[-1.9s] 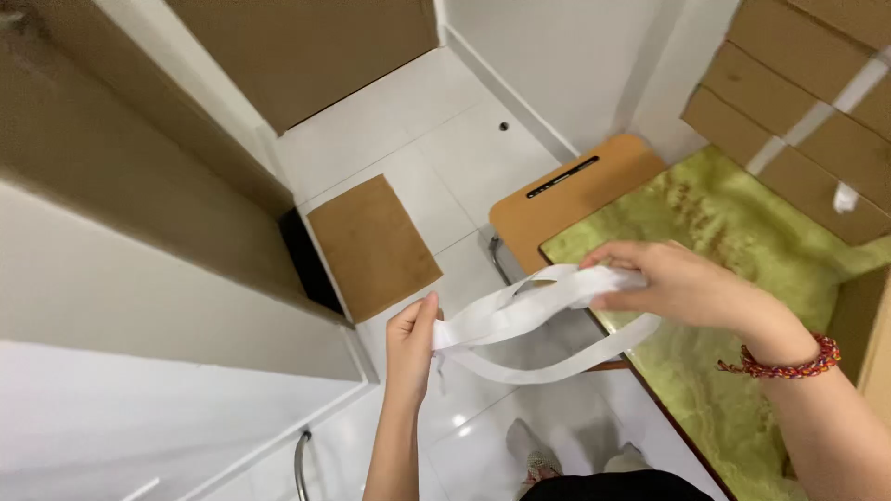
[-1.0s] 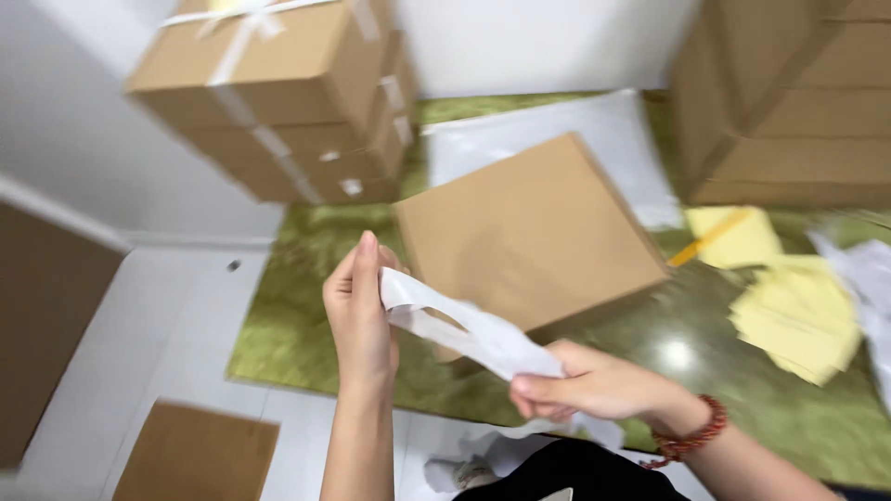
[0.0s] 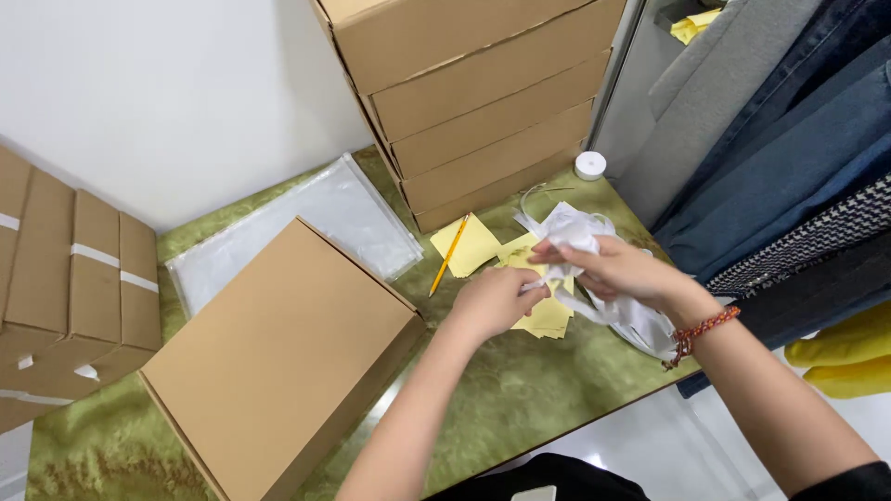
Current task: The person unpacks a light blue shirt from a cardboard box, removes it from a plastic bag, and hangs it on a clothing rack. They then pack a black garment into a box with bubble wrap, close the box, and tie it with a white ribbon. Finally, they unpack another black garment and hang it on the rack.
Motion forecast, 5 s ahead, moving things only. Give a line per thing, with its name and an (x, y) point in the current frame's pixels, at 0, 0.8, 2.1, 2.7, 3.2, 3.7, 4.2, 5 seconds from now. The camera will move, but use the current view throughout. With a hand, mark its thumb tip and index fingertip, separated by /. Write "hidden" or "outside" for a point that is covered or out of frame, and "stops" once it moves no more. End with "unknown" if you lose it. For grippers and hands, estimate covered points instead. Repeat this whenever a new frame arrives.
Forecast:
white ribbon: (578, 257) (624, 266) (477, 304) (477, 304) (477, 304) (477, 304) (477, 304) hidden
cardboard box: (278, 362) (278, 362) (274, 355) (275, 360) (256, 380) (255, 413) (200, 393) (130, 414)
left hand: (544, 294)/(541, 304) (549, 347)/(548, 328) (274, 412)/(271, 396) (181, 448)/(192, 434) (140, 465)/(173, 452) (142, 471)/(164, 451) (155, 458)/(159, 436) outside
right hand: (563, 246)/(545, 263) (620, 302)/(632, 285) (368, 319)/(385, 292) (358, 329)/(395, 331) (364, 358)/(387, 359) (380, 393)/(406, 416) (245, 242)/(255, 266) (164, 316)/(160, 270)

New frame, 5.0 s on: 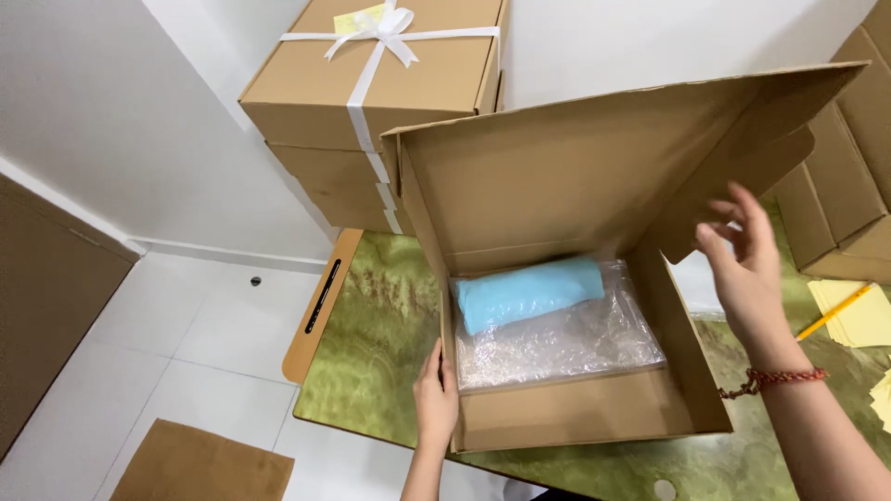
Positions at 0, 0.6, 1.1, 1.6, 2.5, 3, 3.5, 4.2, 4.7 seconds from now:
cardboard box: (557, 285) (490, 314) (501, 302) stops
clear plastic zip bag: (554, 331) (554, 331) (498, 368) (501, 355) (505, 358) (482, 328) (487, 348) (557, 368) (628, 500)
light blue polo shirt: (529, 294) (529, 294) (529, 294) (473, 340) (471, 354) (512, 359) (519, 375) (533, 391) (547, 429)
left hand: (445, 364)/(440, 340) (386, 427)/(379, 396) (454, 428)/(425, 392) (427, 426)/(398, 376) (299, 343)/(309, 313) (527, 359)/(441, 293) (784, 360)/(755, 366) outside outside
right hand: (702, 230)/(729, 187) (543, 228)/(553, 181) (586, 423)/(555, 333) (594, 357)/(586, 308) (696, 298)/(653, 286) (710, 345)/(696, 335) (749, 354)/(733, 361) (743, 263)/(746, 286) outside

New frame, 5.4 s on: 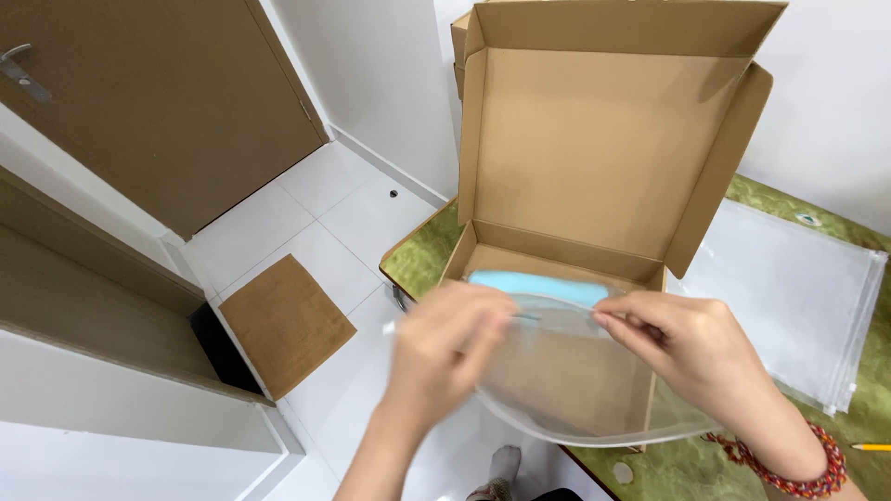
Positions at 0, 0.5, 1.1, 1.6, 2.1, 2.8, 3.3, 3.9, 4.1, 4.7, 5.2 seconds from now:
clear plastic zip bag: (557, 362) (535, 384) (531, 386) (541, 394) (490, 362) (506, 317) (515, 330) (475, 306) (475, 306) hidden hidden
light blue polo shirt: (537, 292) (531, 300) (531, 300) (531, 298) (504, 276) (391, 313) (239, 333) (602, 285) (853, 376) outside outside
left hand: (501, 313)/(508, 312) (507, 416)/(505, 412) (503, 333)/(514, 317) (531, 296)/(532, 327) (498, 291)/(496, 287) (396, 289)/(417, 286) (266, 315)/(300, 305) (555, 347)/(566, 286) (695, 406)/(732, 359) outside outside
right hand: (606, 326)/(599, 318) (574, 326)/(570, 321) (573, 416)/(567, 416) (586, 357)/(577, 347) (553, 258)/(552, 243) (564, 246)/(568, 254) (606, 283)/(602, 271) (633, 302)/(628, 269) (811, 424)/(823, 395) outside outside

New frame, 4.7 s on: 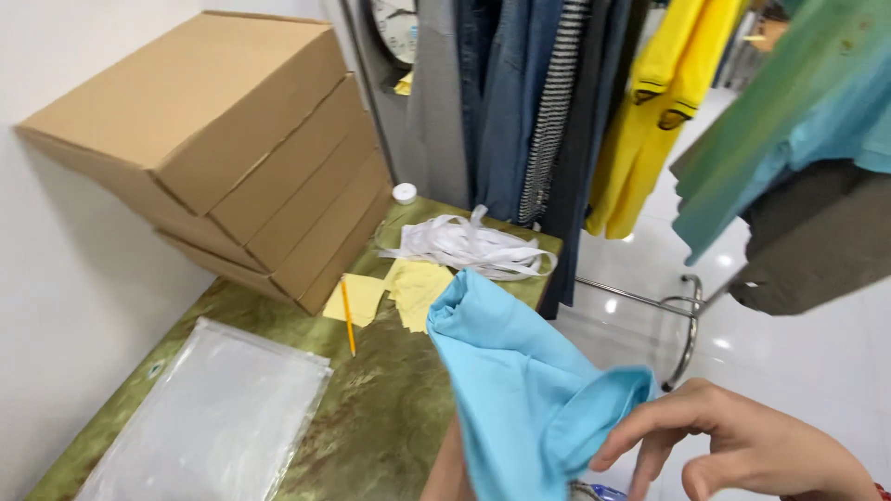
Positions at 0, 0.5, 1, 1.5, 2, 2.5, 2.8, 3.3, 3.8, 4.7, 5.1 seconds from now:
light blue polo shirt: (522, 397) (613, 411) outside (699, 389) (755, 297) (743, 249) (766, 272) (812, 236) (811, 175) (810, 70) (802, 78)
left hand: (526, 378)/(503, 334) (547, 365)/(607, 372) (620, 448)/(658, 392) (611, 313)/(615, 334) (720, 300)/(737, 220) (744, 190)/(757, 220) (768, 217)/(790, 252) (745, 220)/(753, 223) (805, 93)/(820, 100) (814, 29)/(824, 36) (799, 36)/(807, 46)
right hand: (652, 440)/(588, 427) (673, 385)/(675, 355) (664, 445)/(633, 388) (767, 423)/(814, 345) (869, 265)/(814, 267) (804, 248)/(876, 192) (806, 242)/(822, 227) outside outside outside outside

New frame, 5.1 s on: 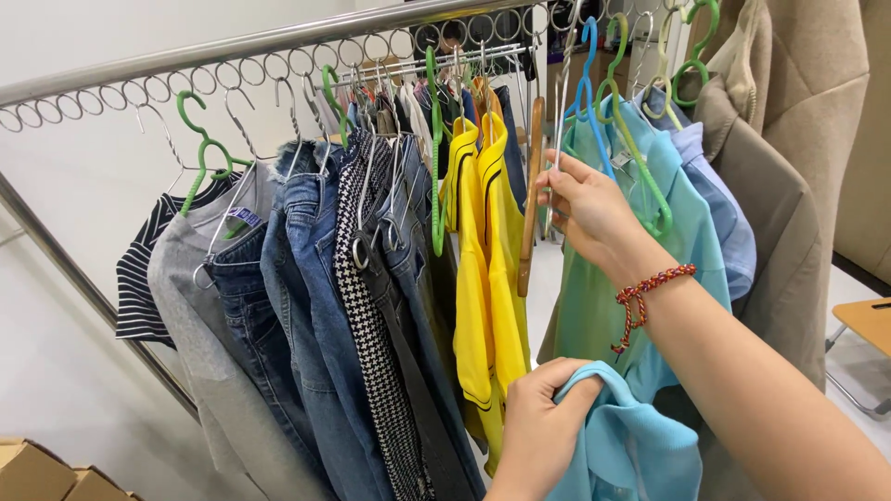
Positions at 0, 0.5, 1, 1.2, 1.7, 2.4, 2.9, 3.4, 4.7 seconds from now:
light blue polo shirt: (626, 445) (622, 472) outside outside outside outside outside outside outside
silver wire hanger: (560, 139) (624, 232) (775, 435) outside outside outside outside outside outside
left hand: (595, 379)/(608, 388) (596, 384)/(610, 388) outside outside outside outside (547, 461)/(552, 477) (567, 483)/(576, 490) outside
right hand: (553, 169)/(543, 153) (688, 351)/(662, 328) outside outside/(820, 481) outside outside outside outside outside

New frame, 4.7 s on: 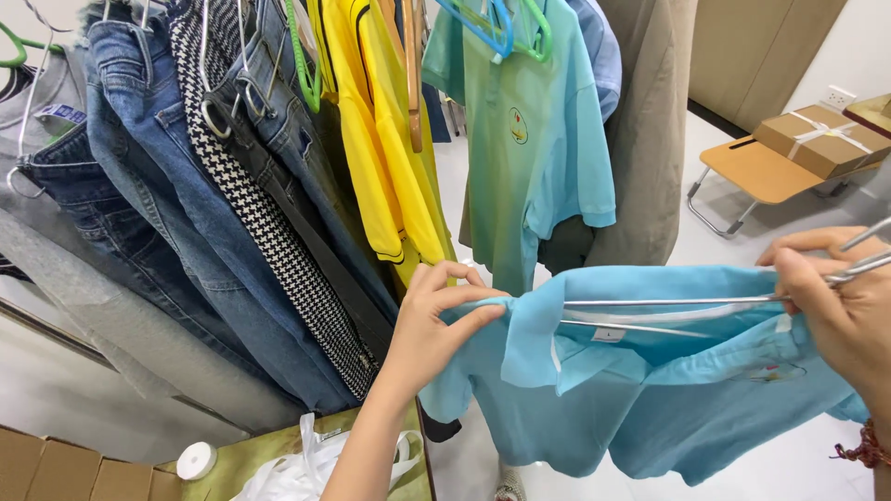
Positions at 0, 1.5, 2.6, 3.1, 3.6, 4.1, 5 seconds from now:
light blue polo shirt: (640, 390) (609, 396) (647, 413) (635, 352) (620, 274) (509, 204) (515, 147)
silver wire hanger: (738, 299) (601, 300) (626, 307) (620, 247) (612, 162) (410, 12) outside
left hand: (501, 309)/(509, 297) (481, 297)/(492, 293) (493, 289)/(508, 288) (488, 228)/(521, 195) (448, 101)/(455, 92) (378, 137)/(404, 133) (403, 167)/(410, 142)
right hand: (783, 253)/(792, 313) (769, 308)/(780, 369) (861, 424)/(824, 433) unknown

